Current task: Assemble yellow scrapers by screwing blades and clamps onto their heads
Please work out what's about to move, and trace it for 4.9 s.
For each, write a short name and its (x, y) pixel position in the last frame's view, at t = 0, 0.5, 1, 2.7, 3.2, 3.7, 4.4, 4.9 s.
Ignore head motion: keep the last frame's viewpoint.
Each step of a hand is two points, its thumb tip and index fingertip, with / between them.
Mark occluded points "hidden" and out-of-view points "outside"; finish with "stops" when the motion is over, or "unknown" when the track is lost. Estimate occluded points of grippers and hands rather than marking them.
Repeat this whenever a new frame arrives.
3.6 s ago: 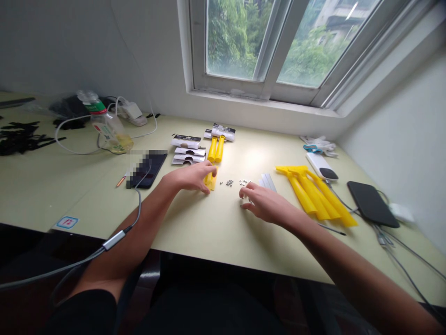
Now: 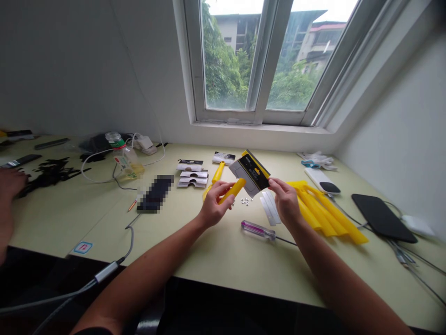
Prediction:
yellow scraper handle: (235, 189) (236, 208) (239, 213) (241, 201) (239, 200) (227, 199) (224, 225) (224, 224)
black and white cardboard sleeve: (250, 173) (254, 193) (251, 206) (193, 165) stops
screwdriver with clear purple handle: (271, 234) (271, 234) (271, 234) (271, 234) (271, 234) (271, 234) (312, 164) (265, 180)
yellow clamp plate: hidden hidden (256, 175) (255, 176) (251, 176) (241, 197) (247, 233) (248, 231)
steel scraper blade: hidden hidden (259, 170) (258, 172) (254, 173) (253, 197) (252, 232) (253, 231)
left hand: (236, 196)/(239, 186) (236, 194)/(234, 175) (237, 201)/(237, 202) unknown
right hand: (269, 181)/(264, 181) (266, 184)/(262, 187) (270, 181)/(265, 185) (268, 182)/(263, 189) (264, 184)/(259, 191) (258, 225)/(255, 207) (303, 151)/(307, 166) (257, 159)/(269, 172)

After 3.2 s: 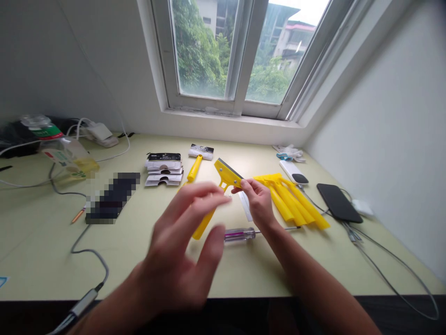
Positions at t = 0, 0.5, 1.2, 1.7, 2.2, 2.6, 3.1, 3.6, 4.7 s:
yellow scraper handle: (215, 201) (201, 201) (198, 229) (198, 228) (197, 228) (196, 229) (196, 230) (197, 228) (205, 230)
screwdriver with clear purple handle: (253, 234) (253, 234) (296, 161) (243, 178) (243, 177) (246, 177) (237, 176) (250, 179) (241, 185)
yellow clamp plate: (229, 173) (215, 198) (222, 235) (224, 233) (225, 232) (224, 233) (224, 233) (225, 232) (226, 239)
steel scraper blade: (231, 169) (230, 196) (228, 234) (230, 232) (229, 232) (229, 233) (230, 232) (231, 232) (233, 238)
left hand: (218, 221)/(220, 190) (207, 207)/(208, 204) (210, 233)/(222, 230) (209, 234)/(223, 230) (209, 234)/(222, 230) (208, 234)/(223, 231) (209, 234)/(223, 229) (209, 234)/(222, 230) (225, 211)/(237, 204)
right hand: (242, 181)/(236, 189) (235, 224)/(232, 204) (289, 146)/(290, 164) (234, 154)/(247, 169) (234, 155)/(247, 170) (238, 165)/(248, 175) (234, 160)/(238, 147) (255, 161)/(255, 161) (249, 162)/(241, 154)

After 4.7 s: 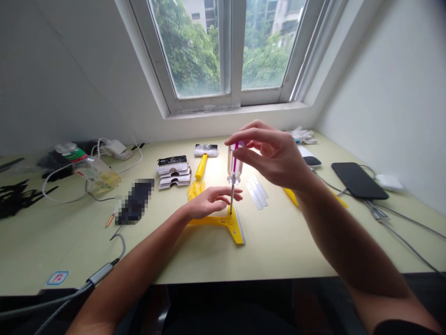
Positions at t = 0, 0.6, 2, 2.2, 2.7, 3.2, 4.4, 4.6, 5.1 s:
left hand: (230, 201)/(242, 193) (237, 205)/(236, 204) (236, 204)/(242, 199) (236, 204)/(238, 203) (236, 203)/(241, 203) (236, 206)/(241, 204) (236, 206)/(239, 208) stops
right hand: (238, 152)/(228, 146) (243, 144)/(235, 138) (236, 153)/(225, 135) (237, 152)/(229, 137) (239, 151)/(229, 139) (237, 157)/(225, 139) (241, 156)/(232, 147) (243, 150)/(231, 140) (237, 157)/(231, 142)

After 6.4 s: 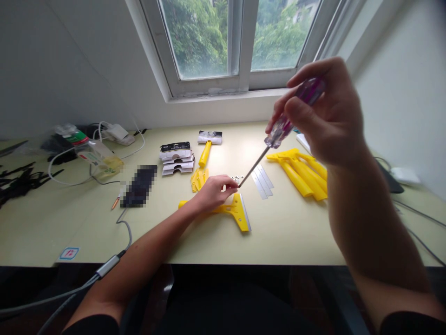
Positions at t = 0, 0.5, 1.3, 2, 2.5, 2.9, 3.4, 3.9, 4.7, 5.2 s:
screwdriver with clear purple handle: (277, 134) (262, 155) (255, 169) (251, 170) (250, 171) (252, 167) (249, 168) (252, 165) (243, 177) (250, 177)
small metal screw: (237, 187) (219, 181) hidden hidden hidden hidden hidden hidden hidden hidden
left hand: (236, 188)/(238, 189) (217, 183)/(220, 184) (230, 214)/(239, 206) (229, 214)/(238, 204) stops
right hand: (288, 107)/(298, 86) (262, 137)/(266, 120) (250, 157)/(247, 137) (247, 156)/(245, 140) (240, 153)/(242, 138) (243, 146)/(247, 132) (241, 147)/(244, 134) (242, 144)/(246, 133) (229, 150)/(236, 140) unknown

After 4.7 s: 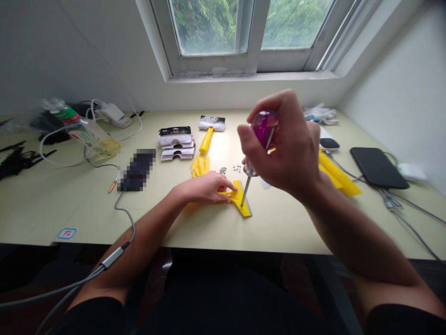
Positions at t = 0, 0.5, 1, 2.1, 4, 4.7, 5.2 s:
screwdriver with clear purple handle: (253, 163) (262, 162) (270, 161) hidden (273, 157) (270, 165) (305, 150)
yellow clamp plate: (242, 199) (239, 200) (238, 201) (238, 211) stops
left hand: (230, 201)/(237, 193) (229, 201)/(237, 192) (228, 202)/(237, 194) (252, 207)/(254, 206) (251, 204)/(256, 199) (252, 207)/(253, 205) (244, 182)/(251, 180)

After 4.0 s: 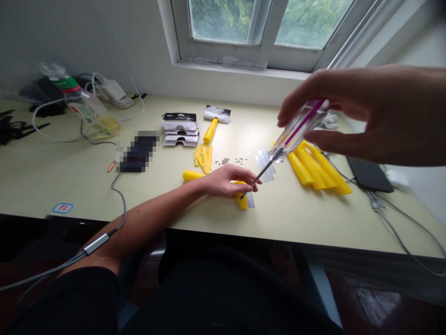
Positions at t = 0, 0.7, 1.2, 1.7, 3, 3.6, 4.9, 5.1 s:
yellow scraper handle: (216, 184) (216, 184) (216, 184) (222, 185) (214, 178) (192, 153) (222, 153) (231, 151)
screwdriver with clear purple handle: (284, 146) (282, 152) (316, 142) (346, 133) (299, 186) hidden hidden hidden
yellow clamp plate: (242, 198) (242, 198) (242, 198) (245, 189) stops
left hand: (254, 192)/(258, 188) (254, 195)/(255, 194) (250, 170)/(256, 169) (232, 192)/(230, 188) (235, 176)/(229, 171) (209, 144)/(202, 143) (230, 141)/(222, 142) (229, 143)/(229, 143)
right hand: (302, 137)/(283, 118) (286, 151)/(278, 115) unknown

